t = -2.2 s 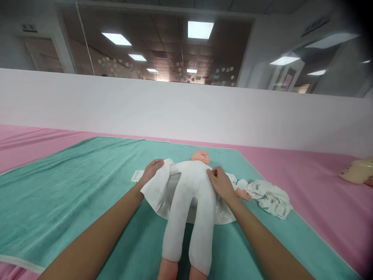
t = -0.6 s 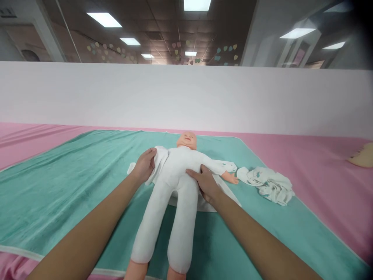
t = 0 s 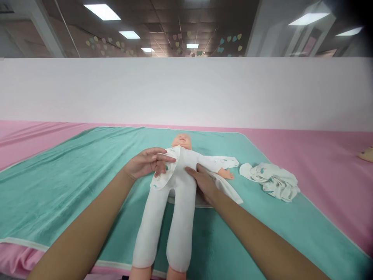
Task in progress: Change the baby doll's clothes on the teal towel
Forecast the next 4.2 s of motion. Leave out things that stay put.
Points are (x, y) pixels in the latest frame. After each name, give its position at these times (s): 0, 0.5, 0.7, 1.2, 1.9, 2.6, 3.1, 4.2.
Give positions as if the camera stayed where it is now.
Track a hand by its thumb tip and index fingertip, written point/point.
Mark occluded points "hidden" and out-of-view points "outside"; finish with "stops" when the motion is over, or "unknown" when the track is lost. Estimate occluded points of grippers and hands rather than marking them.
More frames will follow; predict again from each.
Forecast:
baby doll: (175, 184) (176, 181) (181, 180) (185, 180) (187, 182) (172, 182) (170, 182) (179, 184)
white printed baby shirt: (167, 168) (167, 166) (173, 165) (172, 162) (206, 184) (196, 182) (198, 183) (205, 174)
left hand: (160, 155)/(167, 151) (172, 154)/(174, 148) (176, 164)/(177, 153) (162, 181)/(165, 180) (196, 157)/(200, 150) (196, 154)/(200, 153) (193, 157)/(197, 157) (205, 154)/(205, 152)
right hand: (188, 167)/(186, 164) (188, 167)/(186, 160) (191, 166)/(188, 160) (197, 165)/(193, 159) unknown

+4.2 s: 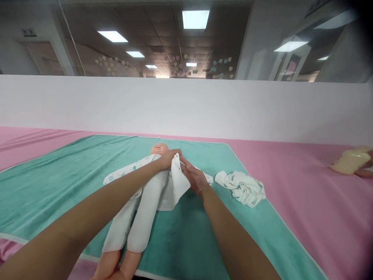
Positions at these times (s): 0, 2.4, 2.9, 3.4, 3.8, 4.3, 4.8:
baby doll: (151, 187) (168, 177) (166, 174) (169, 176) stops
white printed baby shirt: (174, 179) (166, 164) (166, 164) (168, 164) (164, 159) stops
white printed baby pants: (244, 187) (244, 187) (244, 187) (244, 187) (244, 187) (241, 182) (167, 180)
left hand: (180, 162)/(181, 160) (152, 159)/(150, 167) (150, 161)/(148, 166) (155, 162)/(154, 163) (158, 166)/(163, 167) (156, 163)/(155, 162) (160, 169)/(166, 156)
right hand: (186, 166)/(177, 157) (186, 166)/(186, 167) (189, 170)/(191, 171) (188, 172)/(189, 169) (201, 185)/(196, 180) (242, 178)/(242, 174) (174, 158)/(174, 154)

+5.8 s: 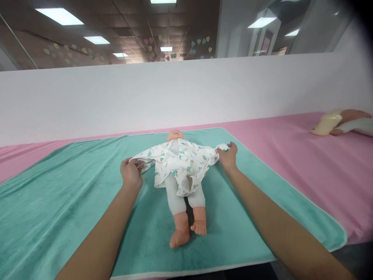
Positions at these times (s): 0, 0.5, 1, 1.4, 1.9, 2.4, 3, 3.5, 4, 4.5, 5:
white printed baby pants: (185, 163) (186, 165) (193, 170) (203, 176) hidden hidden (204, 189) (192, 193) (179, 197) (180, 194) (180, 183)
left hand: (138, 160)/(133, 159) (144, 161)/(138, 154) (199, 199)/(201, 181) (184, 177)/(190, 177) unknown
right hand: (218, 148)/(225, 141) (180, 185)/(174, 171) (197, 155)/(196, 153) (198, 157)/(193, 152) unknown

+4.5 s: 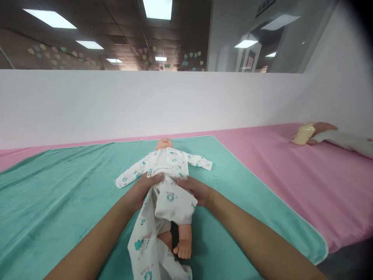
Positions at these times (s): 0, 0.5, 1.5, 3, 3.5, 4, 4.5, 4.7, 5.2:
white printed baby pants: (161, 214) (163, 201) (160, 211) outside (189, 269) (193, 257) (188, 251) (182, 242) (182, 234)
left hand: (166, 179)/(174, 172) (174, 187)/(179, 179) (170, 176)/(168, 157) outside/(198, 242) (193, 255)/(194, 231) (195, 226)/(193, 229) (177, 219)/(188, 199) (173, 196)/(179, 185) (179, 184)/(183, 177)
right hand: (176, 181)/(164, 184) (182, 170)/(171, 170) (170, 183)/(176, 189) (204, 262)/(204, 262) (209, 246)/(204, 231) (205, 222)/(199, 220) (202, 240)/(195, 211) (197, 226)/(196, 209) (198, 214)/(192, 195)

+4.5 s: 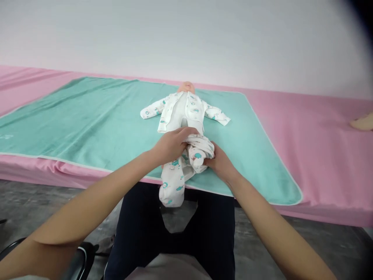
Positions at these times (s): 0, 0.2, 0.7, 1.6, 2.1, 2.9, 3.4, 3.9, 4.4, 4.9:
white printed baby pants: (186, 162) (184, 158) (185, 154) (185, 140) (184, 142) (180, 147) (178, 145) (177, 148) (177, 149) (180, 144)
left hand: (184, 142)/(196, 132) (184, 128)/(191, 122) (191, 123)/(196, 118) (172, 115)/(175, 108) (174, 119)/(178, 117) (172, 119)/(170, 122) (175, 120)/(169, 121) (179, 125)/(182, 127) (182, 130)/(184, 131) (179, 124)/(184, 126)
right hand: (198, 160)/(199, 144) (198, 152)/(200, 143) (201, 144)/(200, 133) (209, 129)/(205, 124) (178, 117)/(185, 122) (182, 126)/(186, 127) (180, 126)/(180, 124) (182, 117)/(177, 121) (180, 120)/(175, 124) (179, 122)/(173, 124)

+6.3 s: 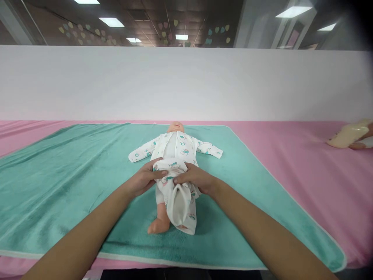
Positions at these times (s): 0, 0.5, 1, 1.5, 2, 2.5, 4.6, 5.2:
white printed baby pants: (178, 191) (178, 190) (177, 189) (179, 191) (180, 191) (179, 191) (170, 224) (171, 222)
left hand: (168, 174)/(172, 167) (175, 181)/(176, 173) (162, 175)/(168, 163) (168, 172)/(176, 163) (166, 170)/(175, 161) (169, 172)/(174, 156) unknown
right hand: (174, 183)/(168, 175) (171, 180)/(166, 171) (174, 181)/(168, 173) (182, 176)/(180, 169) (175, 179)/(174, 167) (173, 177)/(172, 167) (156, 219)/(155, 190) (167, 231)/(151, 190)

